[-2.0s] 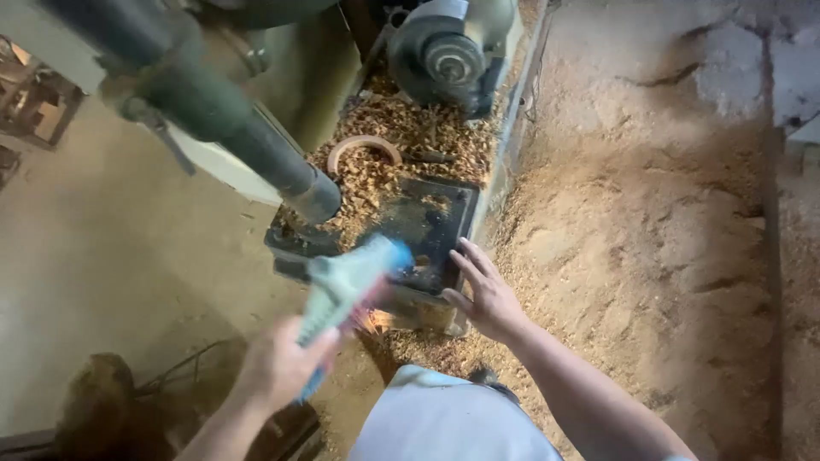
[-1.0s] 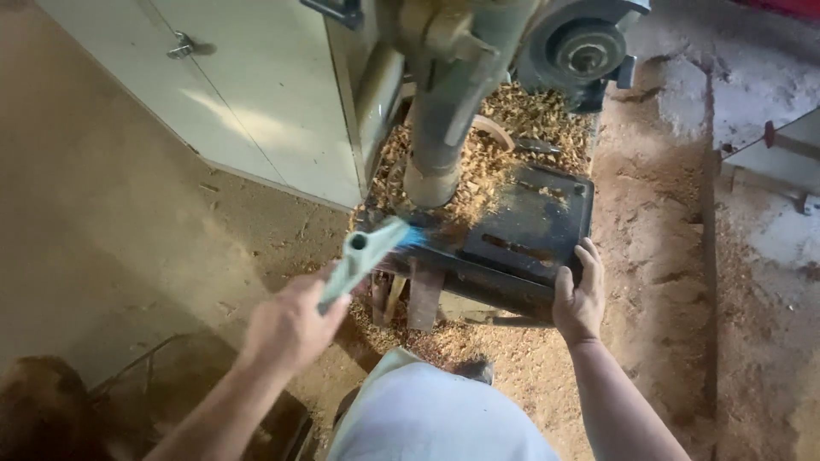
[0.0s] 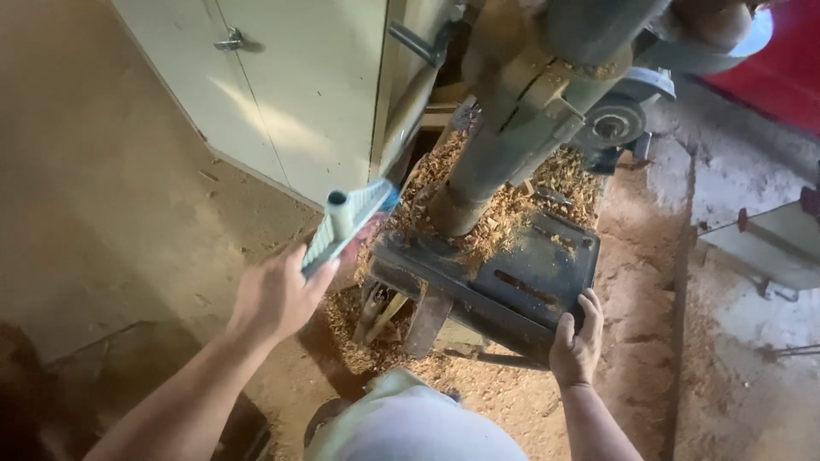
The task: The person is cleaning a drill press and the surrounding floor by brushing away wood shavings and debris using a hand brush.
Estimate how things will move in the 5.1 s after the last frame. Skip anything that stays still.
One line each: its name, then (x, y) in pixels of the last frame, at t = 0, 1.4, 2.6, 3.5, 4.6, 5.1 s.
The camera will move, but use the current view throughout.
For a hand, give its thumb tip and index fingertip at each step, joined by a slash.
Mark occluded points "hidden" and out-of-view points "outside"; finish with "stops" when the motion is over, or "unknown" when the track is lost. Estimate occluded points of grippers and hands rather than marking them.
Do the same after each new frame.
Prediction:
pale green broom-head brush with blue and pink bristles: (346, 224) (354, 358) (362, 121) (338, 170) (356, 156) (371, 188)
curved half-ring wooden piece: (528, 187) hidden (508, 309) (349, 347) (346, 325) (343, 327)
left hand: (333, 257)/(322, 234) (360, 411)/(353, 418) (336, 143)/(349, 119) (293, 163)/(325, 155) (316, 144)/(351, 136) (334, 179)/(365, 171)
right hand: (570, 317)/(581, 296) (524, 159)/(513, 165) (494, 323)/(516, 309) (324, 328)/(349, 342) (313, 319)/(344, 325) (317, 320)/(346, 328)

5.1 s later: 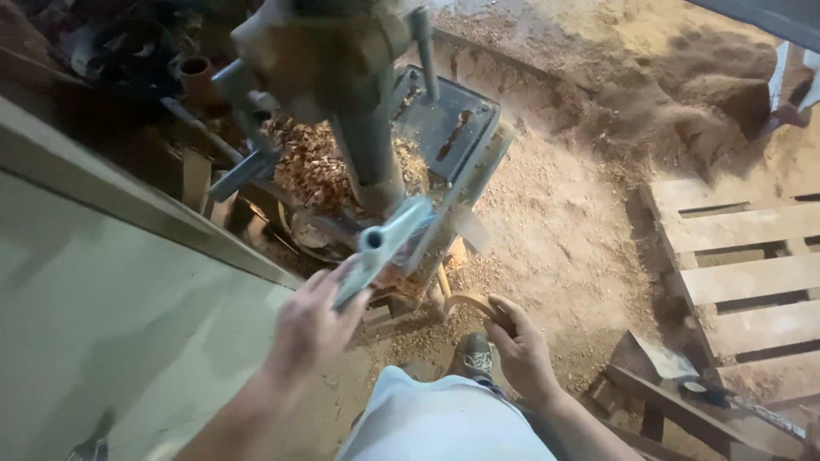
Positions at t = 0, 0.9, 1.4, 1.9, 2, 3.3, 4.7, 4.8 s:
pale green broom-head brush with blue and pink bristles: (379, 254) (423, 228) (485, 168) (320, 262) (328, 255) (269, 176) (278, 145) (260, 161)
curved half-ring wooden piece: (483, 305) (533, 232) (522, 227) (453, 215) (425, 226) (388, 236) stops
left hand: (365, 294)/(359, 259) (424, 275)/(403, 247) (477, 216)/(469, 180) (321, 306)/(309, 306) (323, 296)/(314, 284) (263, 211)/(258, 190) (277, 187)/(267, 161) (261, 199)/(252, 180)
right hand: (488, 324)/(491, 299) (540, 246)/(534, 227) (538, 236)/(528, 221) (481, 224)/(466, 205) (452, 234)/(439, 214) (413, 246)/(409, 227) stops

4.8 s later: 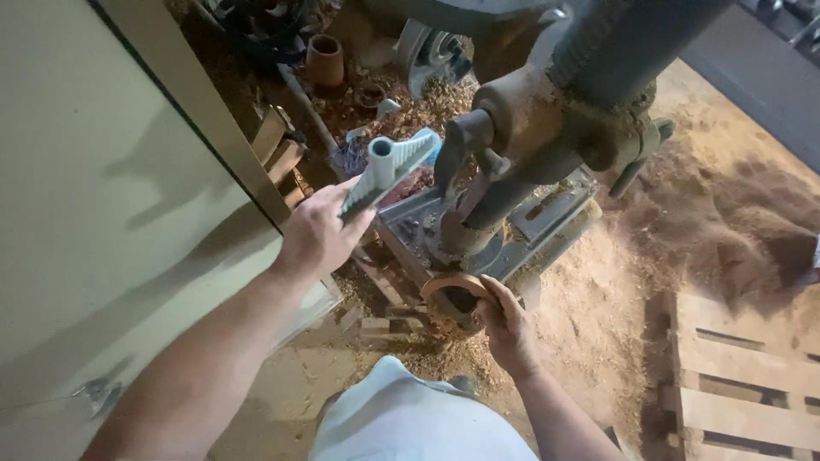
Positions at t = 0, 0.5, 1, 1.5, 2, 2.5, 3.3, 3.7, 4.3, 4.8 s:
pale green broom-head brush with blue and pink bristles: (386, 175) (379, 224) (421, 198) (392, 283) (380, 261) (465, 354) (364, 250) (367, 253) (378, 231) (442, 173)
curved half-ring wooden piece: (460, 280) (466, 281) (471, 281) (505, 323) (492, 342) (500, 358) (504, 361) (500, 360) (500, 358) (528, 367)
left hand: (373, 213)/(369, 190) (375, 258)/(360, 232) (414, 231)/(393, 224) (359, 328)/(348, 321) (363, 302)/(351, 270) (433, 386)/(447, 358) (359, 292)/(349, 260) (356, 286)/(354, 272) (368, 246)/(365, 248) (426, 182)/(430, 161)
right hand: (483, 304)/(485, 278) (485, 304)/(487, 278) (491, 302)/(492, 274) (524, 350)/(523, 322) (506, 372)/(507, 343) (497, 376)/(493, 348) (517, 382)/(518, 357) (512, 381)/(512, 355) (510, 378)/(510, 352) (538, 389)/(541, 363)

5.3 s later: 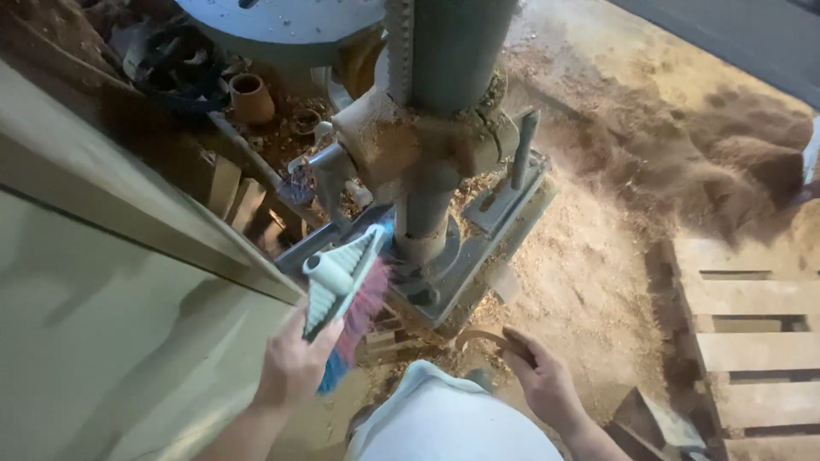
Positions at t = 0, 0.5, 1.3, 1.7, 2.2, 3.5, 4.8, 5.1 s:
pale green broom-head brush with blue and pink bristles: (343, 284) (367, 305) (408, 314) (418, 300) (497, 285) (517, 278) (506, 339) (456, 338)
curved half-ring wooden piece: (495, 338) (481, 331) (517, 320) (526, 308) (539, 304) (574, 283) (627, 181) (619, 194)
left hand: (340, 322)/(337, 297) (350, 363)/(339, 354) (380, 353)/(386, 316) (396, 354)/(383, 327) (474, 333)/(473, 297) (513, 327)/(500, 295) (538, 375)/(516, 374) (495, 368)/(491, 378)
right hand: (506, 357)/(505, 327) (493, 354)/(491, 325) (539, 344)/(531, 318) (552, 331)/(541, 307) (563, 323)/(546, 299) (602, 301)/(582, 280) (659, 188)/(636, 178) (650, 204)/(631, 191)

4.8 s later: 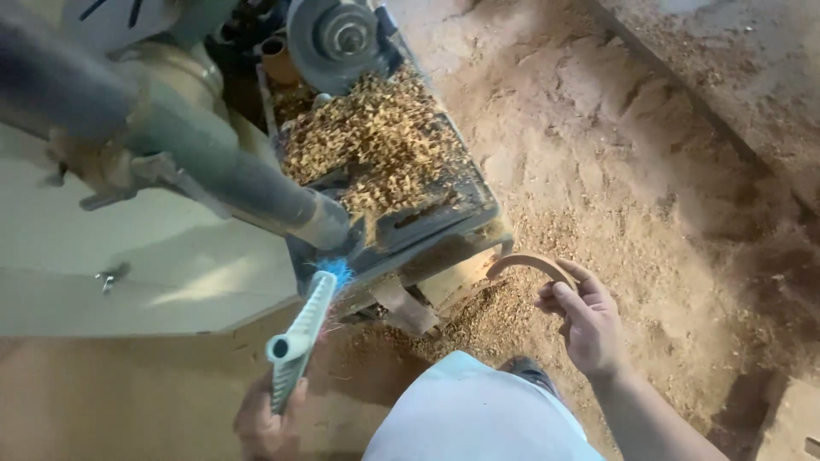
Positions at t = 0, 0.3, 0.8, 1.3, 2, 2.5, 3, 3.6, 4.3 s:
pale green broom-head brush with blue and pink bristles: (299, 341) (276, 318) (264, 318) (443, 335) (543, 322) (378, 327) (242, 290) (232, 327) (302, 181)
curved half-ring wooden piece: (536, 261) (504, 270) (458, 287) (472, 238) (511, 274) (499, 193) (383, 280) (438, 255) (490, 232)
left hand: (298, 383)/(283, 370) (286, 357)/(289, 364) (265, 362)/(271, 364) (428, 367)/(421, 348) (544, 338)/(529, 298) (377, 378)/(379, 360) (256, 312)/(277, 307) (263, 361)/(250, 351) (304, 218)/(290, 198)
right hand: (562, 286)/(556, 264) (523, 298)/(524, 274) (486, 313)/(484, 290) (502, 283)/(482, 270) (570, 317)/(537, 303) (534, 228)/(526, 215) (409, 302)/(383, 277) (462, 292)/(460, 266) (513, 257)/(505, 236)

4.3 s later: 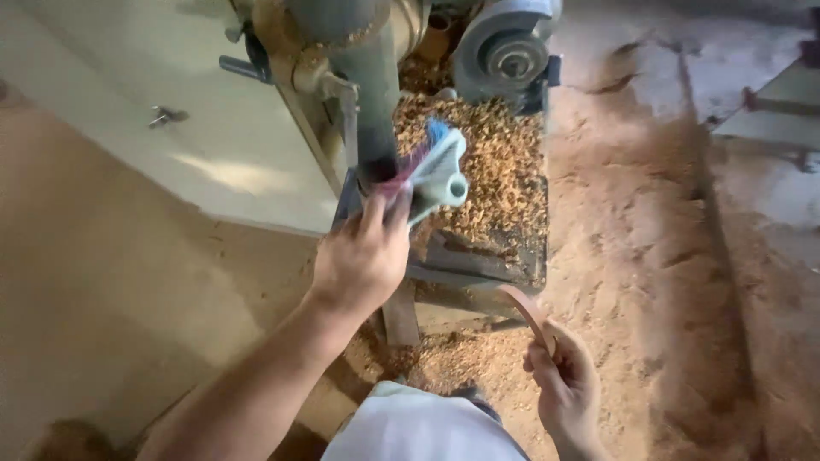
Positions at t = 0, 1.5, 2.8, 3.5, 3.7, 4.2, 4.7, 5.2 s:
pale green broom-head brush with blue and pink bristles: (429, 179) (310, 185) (367, 404) (332, 413) (342, 393) (404, 402) (429, 393) (479, 353)
curved half-ring wooden piece: (532, 316) (487, 336) (420, 312) (357, 329) (310, 283) (330, 204) (362, 223) (362, 223)
left hand: (407, 211)/(409, 187) (306, 211)/(299, 174) (344, 414)/(351, 388) (320, 373)/(339, 346) (292, 303)/(301, 302) (314, 186)/(321, 179) (329, 217)/(327, 200) (423, 334)/(421, 305)
right hand: (539, 353)/(543, 329) (475, 378)/(485, 357) (375, 397)/(380, 362) (337, 437)/(331, 393) (350, 435)/(349, 392) (406, 445)/(419, 403) (426, 437)/(443, 400) (489, 403)/(499, 356)

